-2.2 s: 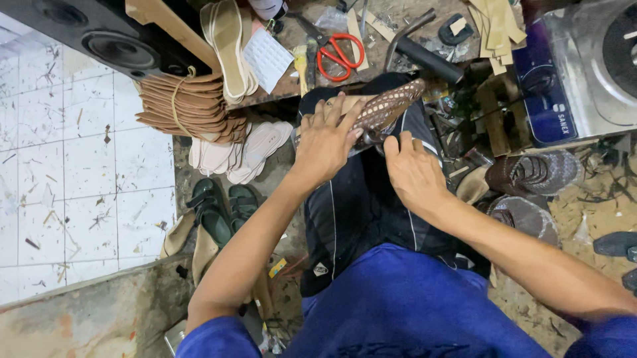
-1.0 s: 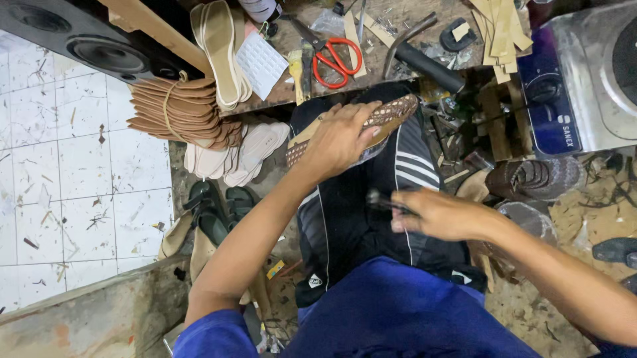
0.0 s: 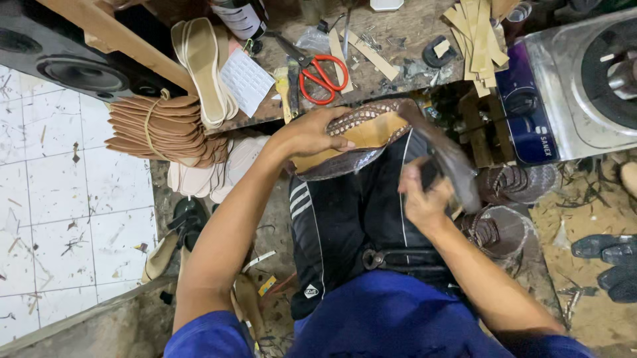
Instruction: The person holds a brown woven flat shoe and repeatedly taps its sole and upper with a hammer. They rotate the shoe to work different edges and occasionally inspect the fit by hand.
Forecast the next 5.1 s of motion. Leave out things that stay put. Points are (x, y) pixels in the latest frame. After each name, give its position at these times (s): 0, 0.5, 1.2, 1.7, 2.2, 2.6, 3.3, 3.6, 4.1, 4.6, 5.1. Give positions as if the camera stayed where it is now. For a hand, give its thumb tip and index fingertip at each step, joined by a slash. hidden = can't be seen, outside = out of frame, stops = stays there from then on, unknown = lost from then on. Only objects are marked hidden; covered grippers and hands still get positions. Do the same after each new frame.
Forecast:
brown woven flat shoe on a wooden last: (350, 135) (350, 127) (351, 125) (352, 130) (347, 124) (355, 136) (367, 121) (362, 129) (354, 132) stops
cobbler's hammer with black handle: (436, 164) (397, 151) (351, 157) (369, 168) (415, 129) (426, 49) (410, 58) stops
black metal pincers: (400, 261) (400, 261) (400, 261) (400, 261) (400, 261) (400, 261) (398, 260) (396, 258) (397, 167) (388, 167) (385, 165)
left hand: (350, 149)/(355, 116) (329, 154)/(317, 123) (318, 151)/(309, 127) (318, 149)/(308, 126) (313, 142)/(305, 119) (324, 167)/(308, 138) (381, 134)/(385, 67) (360, 149)/(351, 121) (348, 152)/(348, 125) (348, 158)/(352, 130) (361, 143)/(353, 114)
right hand: (406, 162)/(417, 147) (386, 161)/(390, 143) (352, 178)/(357, 165) (349, 172)/(361, 170) (388, 140)/(389, 138) (421, 63)/(440, 62) (402, 250)/(417, 238) (390, 268)/(402, 257) (394, 182)/(401, 171) (385, 177)/(398, 166) (385, 173)/(396, 164)

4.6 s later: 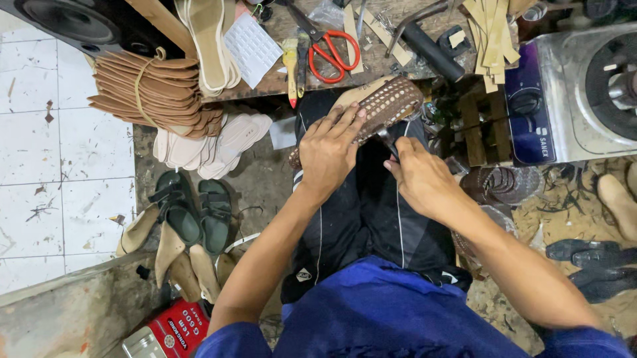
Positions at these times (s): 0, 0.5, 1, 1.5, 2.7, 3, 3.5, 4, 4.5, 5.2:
black metal pincers: (396, 152) (391, 151) (404, 144) (412, 134) (391, 182) (366, 175) (352, 178) (359, 173) (364, 169) (383, 156)
left hand: (353, 140)/(362, 111) (369, 126)/(363, 95) (373, 126)/(368, 90) (375, 117)/(368, 81) (336, 164)/(339, 109) (335, 167)/(344, 127) (327, 166)/(337, 126) (334, 149)/(338, 122) (343, 142)/(346, 111) (356, 135)/(357, 99)
right hand: (389, 163)/(403, 153) (388, 160)/(400, 152) (400, 151)/(412, 141) (410, 147)/(415, 134) (381, 176)/(373, 177) (354, 186)/(360, 174) (356, 188)/(360, 175) (358, 177)/(367, 170) (364, 174)/(372, 166) (392, 162)/(394, 153)

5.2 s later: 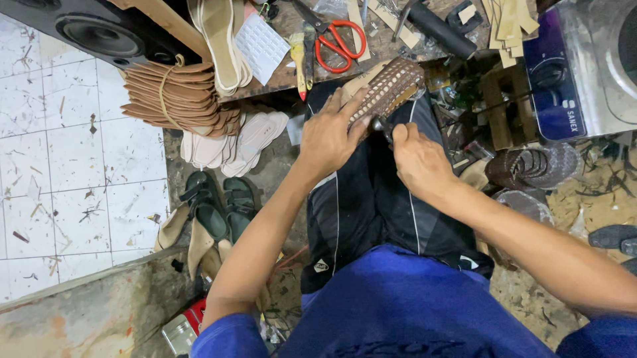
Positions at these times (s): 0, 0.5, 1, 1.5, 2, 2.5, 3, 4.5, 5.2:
brown woven flat shoe on a wooden last: (372, 99) (369, 99) (364, 102) (366, 101) (362, 103) (369, 104) (354, 108) (379, 120) (382, 119)
cobbler's hammer with black handle: (433, 26) (433, 26) (433, 26) (433, 26) (433, 26) (433, 26) (433, 26) (477, 144) (411, 161)
black metal pincers: (394, 141) (404, 128) (416, 118) (410, 115) (409, 116) (411, 120) (410, 248) stops
left hand: (365, 122)/(364, 85) (374, 112)/(373, 71) (379, 111)/(378, 68) (356, 122)/(352, 81) (342, 146)/(343, 94) (383, 96)/(378, 66) (389, 94)/(384, 65) (350, 154)/(346, 117) (355, 153)/(349, 114)
right hand: (404, 147)/(406, 138) (415, 142)/(414, 128) (420, 133)/(424, 117) (412, 127)/(417, 112) (409, 127)/(419, 115) (411, 128)/(421, 115) (437, 71)/(433, 81) (449, 152)/(455, 136) (398, 169)/(402, 157)

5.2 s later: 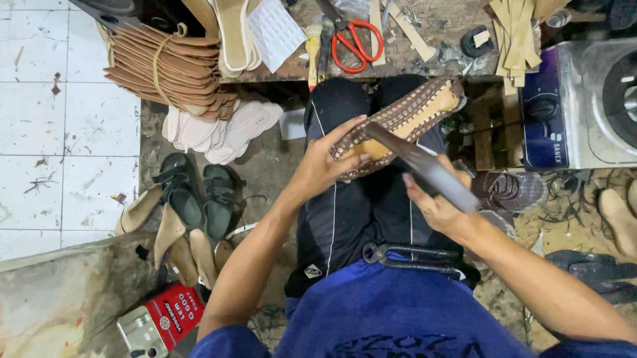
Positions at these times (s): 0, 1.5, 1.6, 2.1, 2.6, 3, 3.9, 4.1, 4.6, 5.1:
brown woven flat shoe on a wooden last: (396, 127) (389, 126) (388, 126) (382, 114) (394, 120) (370, 122) (366, 135) (377, 167) (376, 148) (389, 134)
cobbler's hammer with black handle: (426, 173) (476, 137) (459, 129) (507, 83) (457, 45) (462, 45) stops
left hand: (363, 158)/(363, 118) (362, 157)/(358, 130) (362, 158)/(356, 129) (335, 147)/(339, 109) (336, 149)/(350, 112) (323, 127)/(284, 100) (323, 129)/(397, 128) (334, 142)/(390, 135) (386, 177)/(330, 141) (399, 156)/(395, 96)
right hand: (408, 179)/(412, 168) (448, 138)/(451, 131) (440, 149)/(443, 129) (481, 102)/(483, 114) (458, 64)/(473, 48) (425, 131)/(419, 123) (440, 223)/(427, 189) (394, 223)/(420, 195) (396, 179)/(420, 163) (429, 120)/(460, 80)

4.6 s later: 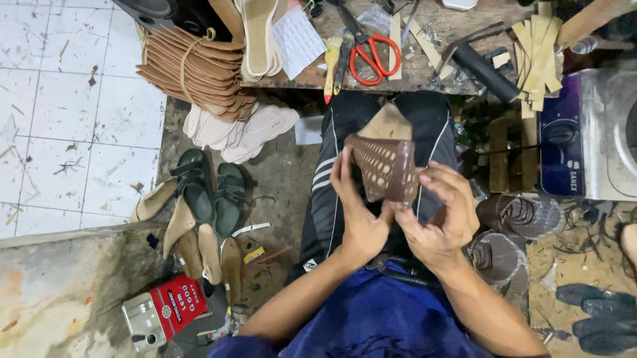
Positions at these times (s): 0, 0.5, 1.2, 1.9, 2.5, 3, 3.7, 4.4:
brown woven flat shoe on a wooden last: (383, 161) (399, 149) (385, 162) (385, 159) (384, 165) (380, 164) (378, 167) (376, 162)
left hand: (392, 190)/(340, 150) (408, 171)/(408, 112) (421, 167)/(421, 115) (419, 167)/(421, 111) (422, 171)/(429, 123) (419, 171)/(423, 124) (418, 170)/(415, 131) (411, 173)/(394, 130)
right hand: (401, 193)/(426, 179) (440, 137)/(473, 101) (434, 132)/(435, 111) (435, 129)/(431, 113) (434, 121)/(416, 123) (428, 125)/(415, 126) (426, 131)/(419, 131) (457, 68)/(481, 45)

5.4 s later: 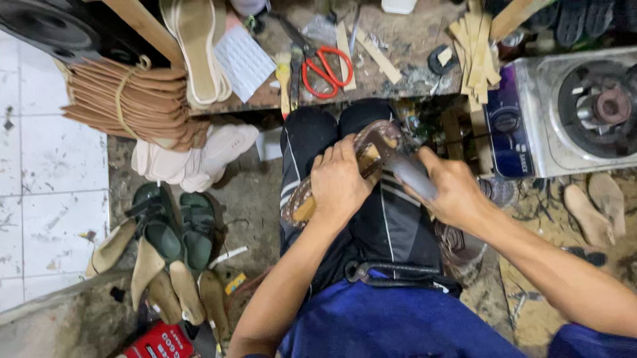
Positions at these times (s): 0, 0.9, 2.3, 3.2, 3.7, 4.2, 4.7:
brown woven flat shoe on a wooden last: (341, 173) (345, 172) (333, 138) (338, 165) (341, 206) (322, 176) (344, 150)
cobbler's hammer with black handle: (410, 173) (420, 176) (411, 67) (413, 78) stops
black metal pincers: (387, 273) (387, 273) (387, 273) (387, 273) (387, 273) (372, 270) (377, 271)
left hand: (378, 173)/(353, 136) (377, 174)/(354, 138) (320, 106)/(301, 62) (346, 194)/(286, 128) (350, 237)/(293, 181) (330, 194)/(262, 143) (314, 144)/(279, 119)
right hand: (400, 188)/(414, 171) (405, 182)/(416, 179) (410, 80)/(422, 66) (364, 189)/(366, 156) (366, 221)/(375, 184) (368, 275)/(369, 257) (377, 276)/(382, 262)

